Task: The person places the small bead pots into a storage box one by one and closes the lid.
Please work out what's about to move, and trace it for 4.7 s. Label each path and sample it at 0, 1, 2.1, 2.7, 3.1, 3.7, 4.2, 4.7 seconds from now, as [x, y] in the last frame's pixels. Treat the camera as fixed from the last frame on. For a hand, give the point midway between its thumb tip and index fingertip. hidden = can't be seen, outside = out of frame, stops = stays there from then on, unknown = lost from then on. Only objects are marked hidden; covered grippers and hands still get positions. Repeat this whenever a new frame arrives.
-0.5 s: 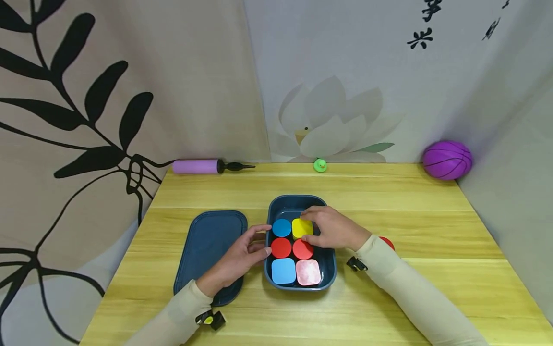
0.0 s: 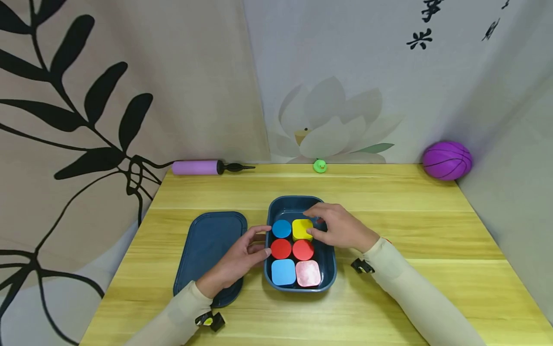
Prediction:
red round bead pot: [385, 246] [385, 246] [382, 249] [373, 230] [356, 216] [318, 205] [295, 205] [289, 209]
right hand: [300, 224] [343, 214] [369, 245] [361, 229] [345, 215] [307, 205] [286, 206] [280, 212]

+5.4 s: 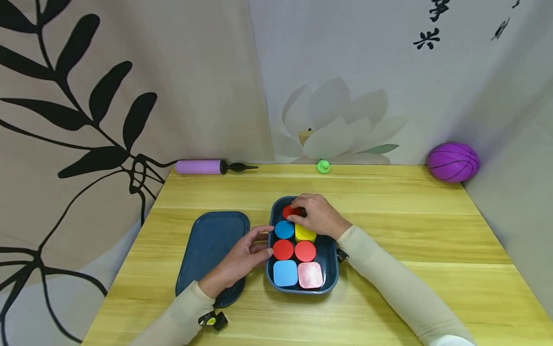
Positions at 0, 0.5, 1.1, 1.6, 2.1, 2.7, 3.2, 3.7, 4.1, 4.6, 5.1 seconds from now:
dark blue box lid: [213, 254] [213, 254] [213, 254] [213, 254] [213, 254] [213, 254] [213, 254] [213, 263] [210, 259] [204, 245] [221, 232]
left hand: [269, 239] [269, 238] [245, 213] [214, 222] [195, 232] [188, 251] [184, 256] [179, 257] [174, 254] [168, 244] [181, 233]
right hand: [284, 214] [290, 208] [336, 191] [310, 206] [280, 223] [239, 263] [207, 279] [216, 270] [215, 266] [219, 253] [244, 235]

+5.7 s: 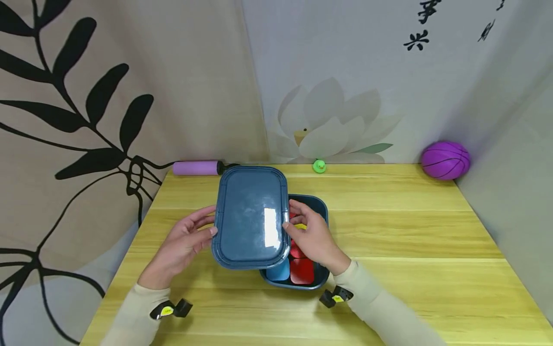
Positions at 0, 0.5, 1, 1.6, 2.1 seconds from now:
dark blue box lid: [251, 217] [283, 213] [297, 183] [299, 213] [298, 226]
left hand: [213, 218] [243, 213] [256, 198] [259, 196] [262, 209]
right hand: [281, 211] [310, 183] [331, 175] [332, 204] [326, 212]

